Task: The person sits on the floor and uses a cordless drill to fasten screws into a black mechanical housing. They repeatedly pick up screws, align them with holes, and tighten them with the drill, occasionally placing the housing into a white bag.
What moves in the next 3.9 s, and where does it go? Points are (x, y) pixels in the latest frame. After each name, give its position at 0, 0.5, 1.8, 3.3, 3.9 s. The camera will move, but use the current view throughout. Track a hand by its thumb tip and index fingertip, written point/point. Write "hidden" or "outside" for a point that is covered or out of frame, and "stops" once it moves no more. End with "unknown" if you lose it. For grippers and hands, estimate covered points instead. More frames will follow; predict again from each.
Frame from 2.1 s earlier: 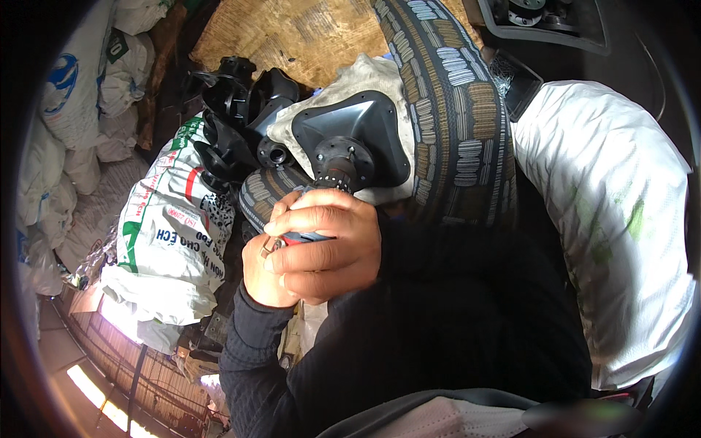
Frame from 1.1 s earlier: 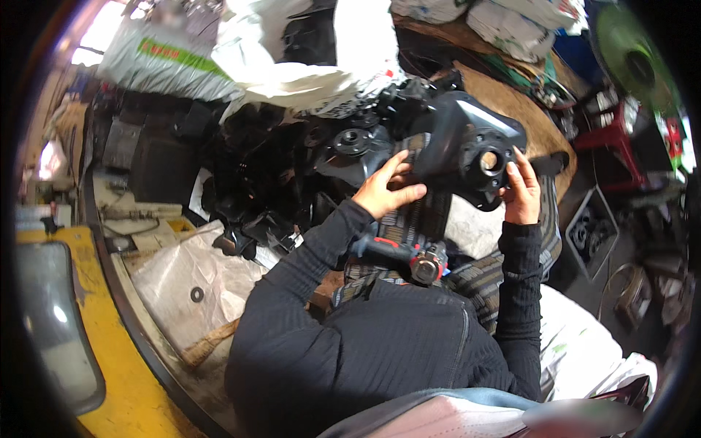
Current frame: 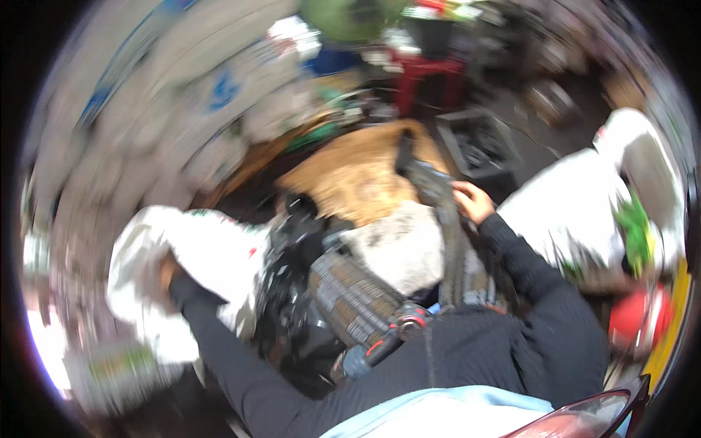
black horn-shaped housing: hidden (205, 284) (403, 250) stops
round black flange with holes: hidden (497, 164) (405, 251) stops
left hand: (164, 263)/(159, 255) (238, 282)/(235, 243) (376, 290)/(373, 279) (355, 286)/(352, 280) (353, 286)/(350, 280)
right hand: (461, 195)/(458, 187) (499, 171)/(502, 160) (420, 265)/(408, 260) (466, 235)/(465, 233) (472, 229)/(473, 222)

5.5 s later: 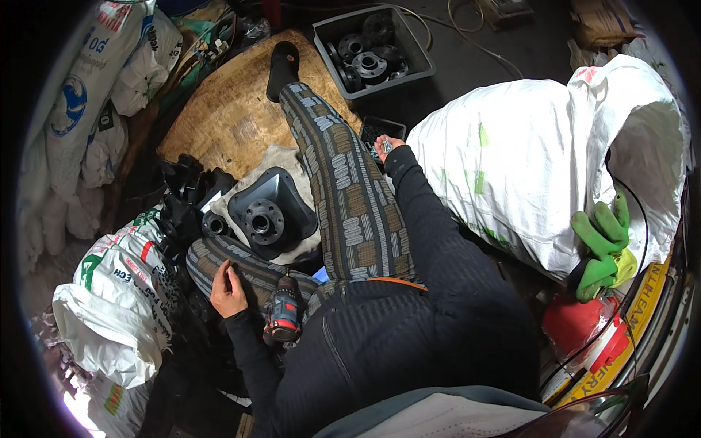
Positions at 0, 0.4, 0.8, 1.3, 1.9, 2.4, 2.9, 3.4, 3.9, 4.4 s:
handful of silver screws: (386, 146) (388, 142) (356, 167) (302, 255) (286, 245) (299, 237) (305, 233) (302, 234) (304, 237) hidden
left hand: (229, 270)/(225, 262) (229, 268)/(225, 260) (276, 231)/(272, 218) (290, 279)/(280, 278) (262, 255)/(262, 246) (274, 257)/(269, 248) (267, 246)/(271, 244) (271, 249)/(275, 247) (262, 247)/(260, 244) (251, 207)/(246, 205)
right hand: (387, 137)/(382, 135) (392, 130)/(385, 128) (351, 136)/(359, 162) (286, 231)/(289, 250) (284, 216)/(278, 232) (286, 214)/(270, 224) (292, 211)/(269, 213) (297, 214)/(272, 216) (290, 214)/(270, 222) (288, 205)/(290, 205)

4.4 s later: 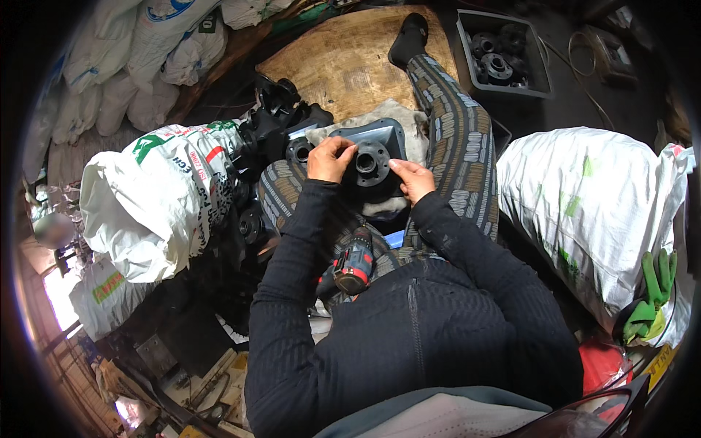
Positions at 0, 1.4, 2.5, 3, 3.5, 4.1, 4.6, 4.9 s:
blue and red cordless drill: (353, 263) (353, 263) (353, 263) (348, 251) (292, 170) (306, 168) (318, 159) (321, 162)
round black flange with holes: (367, 162) (351, 162) (362, 164) stops
left hand: (354, 148)/(349, 145) (333, 152)/(332, 149) (339, 151)/(338, 148) (344, 270)/(337, 233) (306, 202)/(296, 179) (311, 202)/(302, 174) (307, 196)/(312, 164) (311, 195)/(319, 165)
right hand: (390, 162)/(389, 164) (364, 146)/(369, 151) (370, 154)/(383, 159) (372, 156)/(385, 161) (370, 158)/(384, 164) (371, 157)/(384, 163) (371, 161)/(386, 168) (372, 164)/(387, 169)

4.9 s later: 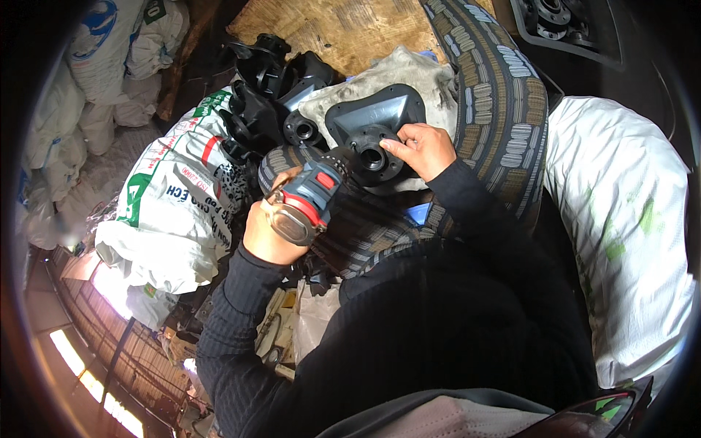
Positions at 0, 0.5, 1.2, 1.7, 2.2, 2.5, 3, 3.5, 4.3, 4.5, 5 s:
blue and red cordless drill: (309, 197) (301, 236) (336, 281) (318, 276) (337, 280) (324, 247) (338, 221) (360, 227) (355, 261) (353, 261) (329, 254)
handful of silver screws: hidden (446, 140) (431, 175) (435, 204) (436, 207) hidden hidden hidden (439, 178) (431, 184) (430, 192)
left hand: (311, 217)/(313, 181) (326, 251)/(325, 233) (350, 287)/(357, 278) (339, 283)/(339, 278) (338, 281)/(343, 262) (339, 265)/(335, 244) (349, 246)/(345, 210) (369, 253)/(356, 201) (369, 275)/(368, 259) (367, 277)/(370, 262) (349, 268)/(345, 252)
right hand: (383, 144)/(404, 144) (435, 108)/(411, 112) (434, 143)/(406, 148) (422, 186)/(407, 177) (408, 196)/(397, 190) (420, 135)/(407, 133) (385, 134)/(390, 135) (385, 142)/(390, 143) (442, 146)/(404, 148) (428, 157)/(391, 159) (412, 177)/(397, 164)

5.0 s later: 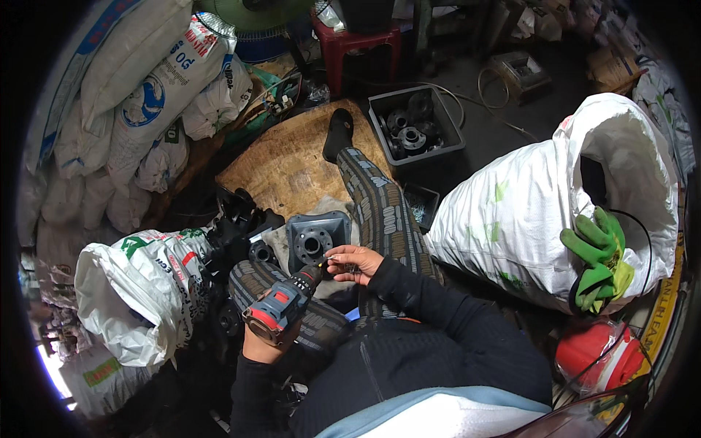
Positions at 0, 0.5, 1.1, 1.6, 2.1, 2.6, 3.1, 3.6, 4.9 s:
blue and red cordless drill: (282, 303) (285, 304) (297, 324) (271, 312) (279, 302) (280, 306) (289, 308) (282, 311) (283, 289)
left hand: (297, 320)/(293, 301) (299, 317)/(296, 304) (302, 336)/(289, 302) (280, 325)/(272, 296) (281, 301)/(280, 275) (288, 301)/(285, 275) (303, 313)/(304, 294) (300, 320)/(302, 303) (291, 292)/(293, 267)
right hand: (336, 256)/(326, 254) (332, 250)/(326, 253) (327, 259)/(326, 267) (343, 238)/(334, 242) (328, 245)/(328, 242) (328, 248)/(326, 242) (351, 234)/(327, 245) (344, 254)/(329, 255) (340, 245)/(336, 247)

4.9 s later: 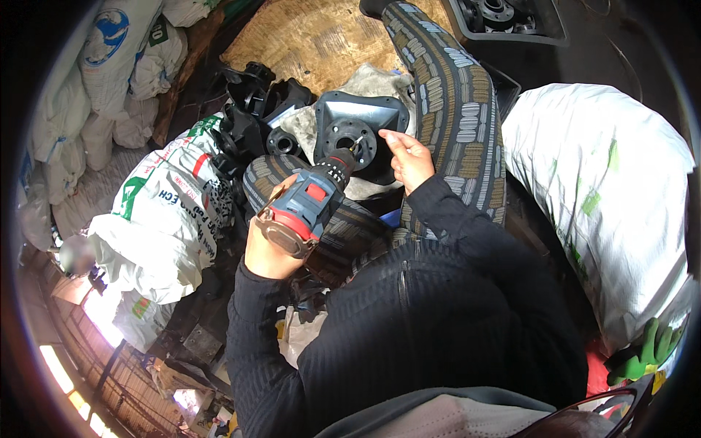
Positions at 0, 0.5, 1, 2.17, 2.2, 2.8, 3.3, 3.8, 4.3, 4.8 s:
blue and red cordless drill: (307, 204) (313, 197) (325, 205) (353, 248) stops
black horn-shaped housing: (360, 131) (360, 131) (360, 131) (268, 204) (265, 205) (251, 214) hidden hidden hidden hidden
round black flange with holes: (349, 145) (347, 143) (347, 145) (234, 209) (235, 210) (235, 204) hidden hidden hidden hidden
black horn-shaped housing: hidden hidden hidden hidden hidden (163, 217) (122, 279) (353, 146) (357, 145) (354, 155)
round black flange with holes: hidden hidden hidden hidden hidden hidden (499, 12) outside (491, 1) (348, 152)
left hand: (314, 226)/(314, 194) (317, 212)/(320, 172) (335, 215)/(328, 160) (256, 240)/(264, 240) (256, 241)/(265, 241) (158, 206)/(155, 214) (139, 272)/(134, 264) (332, 113)/(326, 112) (362, 164)/(354, 130) (335, 132)/(341, 121)
right hand: (384, 140)/(377, 138) (368, 146)/(367, 149) (370, 150)/(371, 150) (272, 179)/(275, 180) (280, 174)/(282, 175) (389, 112)/(375, 115) (525, 106)/(519, 100) (467, 10)/(473, 7) (486, 5)/(496, 3) (390, 163)/(376, 154)

